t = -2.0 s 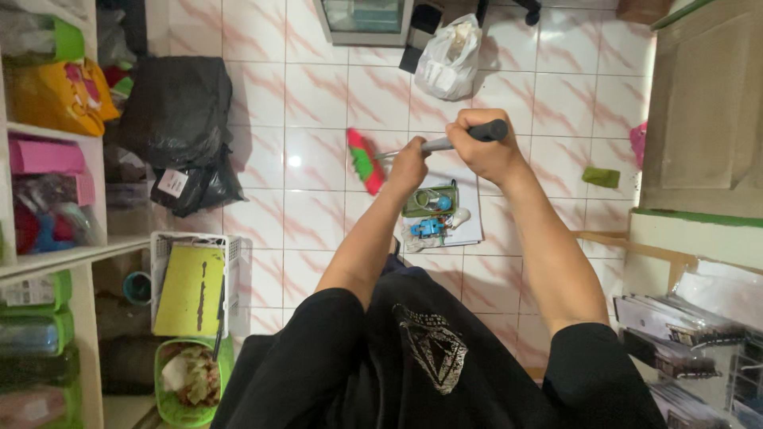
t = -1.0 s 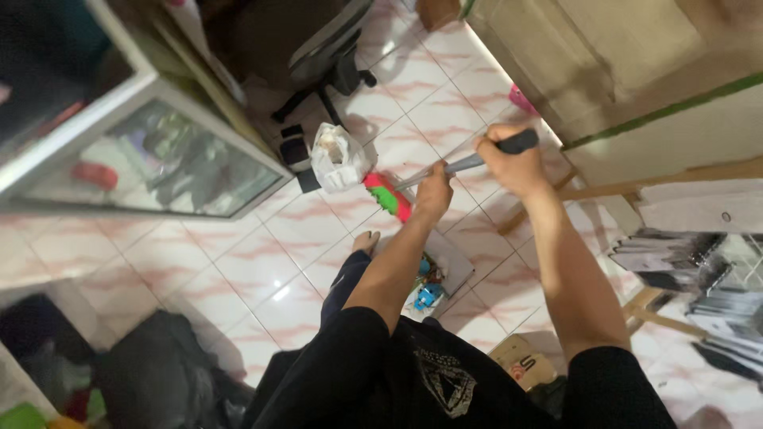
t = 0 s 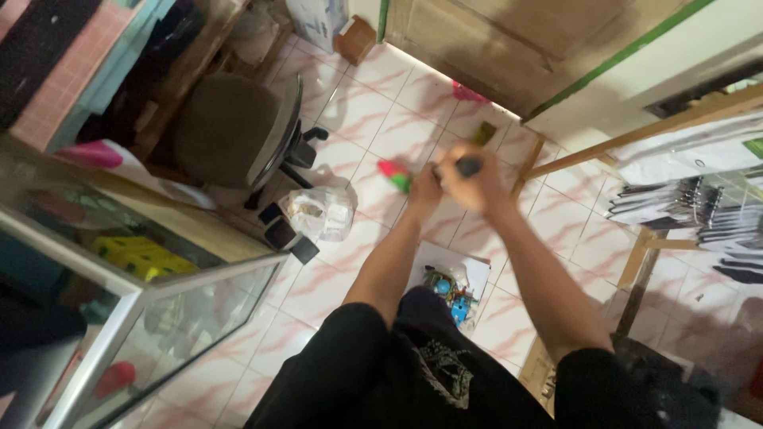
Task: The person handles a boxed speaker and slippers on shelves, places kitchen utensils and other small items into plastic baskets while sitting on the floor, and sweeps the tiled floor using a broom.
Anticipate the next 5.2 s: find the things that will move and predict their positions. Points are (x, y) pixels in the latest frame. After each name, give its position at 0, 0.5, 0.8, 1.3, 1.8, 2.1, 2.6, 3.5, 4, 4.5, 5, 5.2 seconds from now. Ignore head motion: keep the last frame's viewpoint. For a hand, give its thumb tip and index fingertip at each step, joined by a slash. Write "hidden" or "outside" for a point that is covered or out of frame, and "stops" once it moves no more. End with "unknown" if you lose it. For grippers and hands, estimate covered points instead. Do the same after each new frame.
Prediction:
broom with gray handle and red-green head: (436, 174) (457, 115) (449, 97) (503, 59) (588, 144) (617, 295) outside outside outside outside outside outside
left hand: (442, 179)/(440, 171) (446, 130)/(444, 125) (442, 115)/(440, 110) (503, 65)/(502, 69) (569, 157)/(572, 145) (603, 299)/(610, 290) outside outside outside outside outside outside
right hand: (441, 160)/(451, 174) (516, 43)/(520, 68) (475, 37)/(485, 56) (515, 25)/(527, 36) (627, 129)/(639, 121) (649, 298)/(655, 294) outside outside outside outside outside outside

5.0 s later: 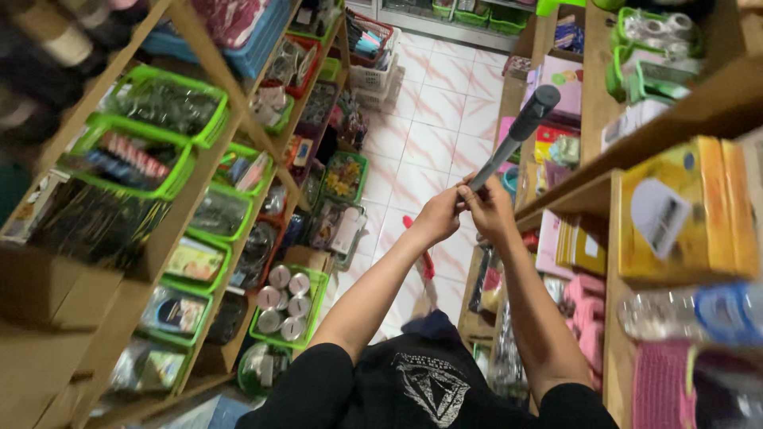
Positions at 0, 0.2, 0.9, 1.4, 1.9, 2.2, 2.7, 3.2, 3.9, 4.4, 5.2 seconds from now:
broom with gray handle and red-green head: (470, 189) (480, 120) outside outside outside outside outside outside outside outside outside
left hand: (455, 208)/(469, 191) (472, 141)/(476, 123) outside outside outside outside outside outside outside outside outside
right hand: (463, 188)/(465, 180) (476, 115)/(480, 109) outside outside outside outside outside outside outside outside outside

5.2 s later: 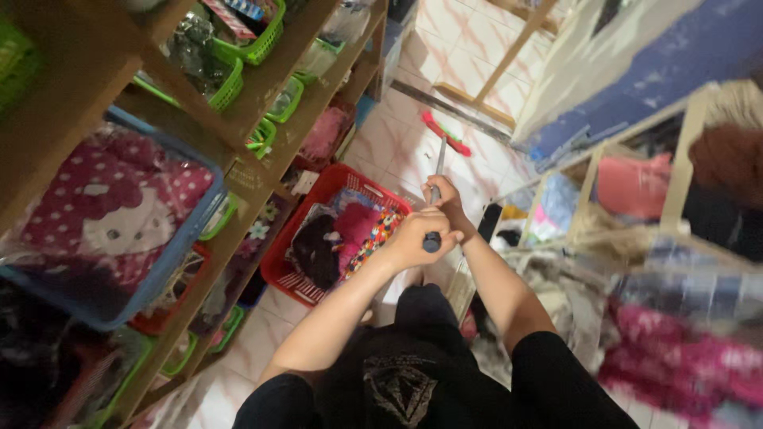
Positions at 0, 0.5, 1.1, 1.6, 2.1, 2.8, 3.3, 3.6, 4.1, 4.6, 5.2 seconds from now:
broom with gray handle and red-green head: (435, 191) (427, 105) (459, 112) (429, 111) (437, 111) (436, 118) (427, 112) (434, 105) (443, 102) stops
left hand: (459, 236)/(437, 238) (457, 109)/(446, 118) (529, 119)/(515, 126) (468, 116)/(464, 117) (498, 105)/(490, 115) (518, 91)/(496, 105) (498, 82)/(483, 100) (513, 70)/(494, 90) (527, 59)/(501, 74) (528, 56)/(505, 68) (528, 54)/(506, 65)
right hand: (424, 185)/(430, 183) (411, 118)/(416, 116) (443, 130)/(448, 116) (417, 129)/(421, 117) (424, 133)/(428, 123) (426, 140)/(425, 125) (419, 135)/(420, 119) (422, 129)/(422, 115) (427, 125)/(427, 113) (430, 131)/(430, 122) (422, 131)/(427, 124)

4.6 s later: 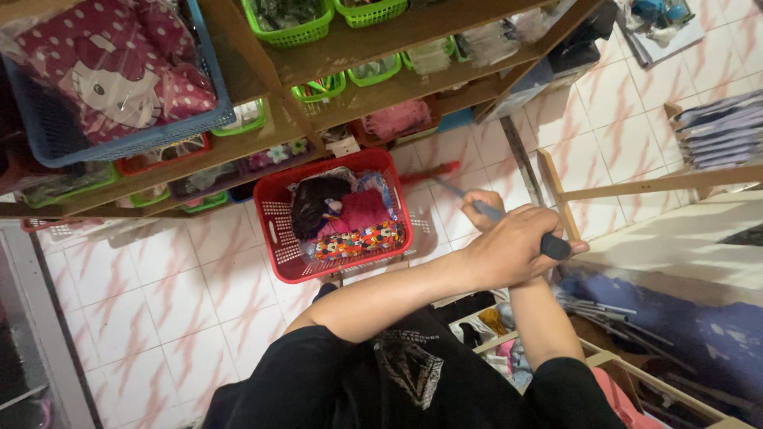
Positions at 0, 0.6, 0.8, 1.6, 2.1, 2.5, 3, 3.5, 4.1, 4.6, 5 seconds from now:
broom with gray handle and red-green head: (480, 206) (481, 202) (474, 199) (492, 245) (404, 315) (418, 300) (334, 340) (338, 354) (427, 315) (339, 345) (185, 392)
left hand: (576, 254)/(547, 242) (579, 252)/(551, 239) (561, 240)/(540, 232) (524, 315)/(503, 307) (424, 400)/(401, 386) (401, 388)/(386, 375) (300, 426)/(294, 423) outside/(273, 418) (399, 359)/(394, 350) (297, 410)/(292, 396) outside
right hand: (460, 210)/(468, 202) (458, 201)/(469, 198) (455, 198)/(466, 195) (471, 246)/(487, 238) (392, 308)/(397, 299) (418, 274)/(421, 278) (334, 324)/(342, 322) (349, 321)/(355, 328) (421, 297)/(427, 299) (346, 324)/(345, 326) (198, 357)/(200, 365)

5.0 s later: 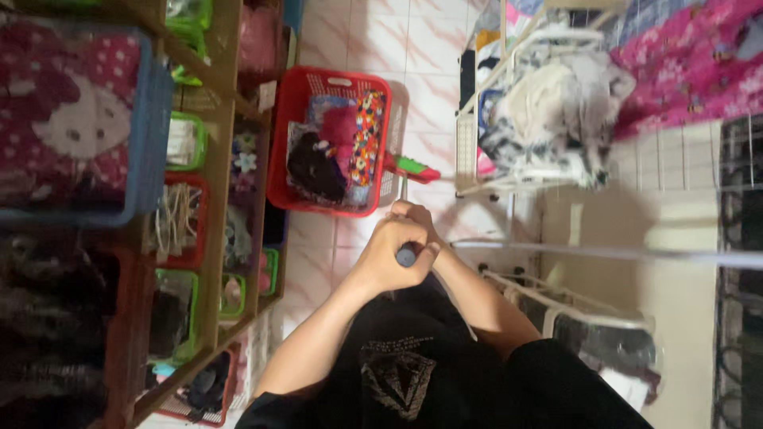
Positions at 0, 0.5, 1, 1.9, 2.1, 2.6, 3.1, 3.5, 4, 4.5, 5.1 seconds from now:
broom with gray handle and red-green head: (403, 207) (410, 264) (401, 361) outside outside outside outside outside outside outside outside
left hand: (432, 248)/(412, 255) (430, 323)/(418, 329) outside outside outside outside outside outside outside outside outside
right hand: (385, 226)/(394, 227) (399, 253)/(407, 251) (388, 357)/(398, 351) (361, 417)/(368, 419) (358, 406)/(366, 415) (334, 419)/(340, 419) outside outside/(294, 423) (274, 415)/(276, 407) outside outside

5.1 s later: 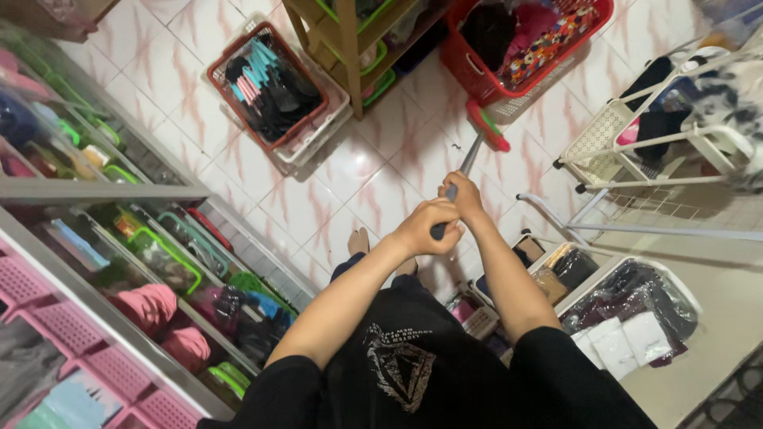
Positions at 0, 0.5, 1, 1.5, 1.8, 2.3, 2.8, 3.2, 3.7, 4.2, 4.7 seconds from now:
broom with gray handle and red-green head: (454, 187) (395, 207) (359, 214) (389, 238) (406, 242) (357, 255) (328, 252) (410, 243) (430, 241) (554, 191) (566, 185)
left hand: (459, 233)/(440, 231) (400, 252)/(375, 254) (362, 235)/(353, 257) (390, 269)/(366, 288) (405, 257)/(380, 267) (387, 300)/(358, 319) (324, 293)/(314, 315) (402, 282)/(383, 295) (462, 294)/(432, 303) (588, 220)/(567, 228) (624, 205)/(596, 212)
right hand: (440, 191)/(447, 189) (366, 232)/(378, 215) (350, 223)/(354, 213) (381, 233)/(381, 221) (380, 232)/(380, 228) (340, 250)/(349, 238) (323, 264)/(324, 251) (395, 244)/(408, 233) (402, 243)/(413, 234) (522, 181)/(530, 184) (522, 183)/(527, 185)

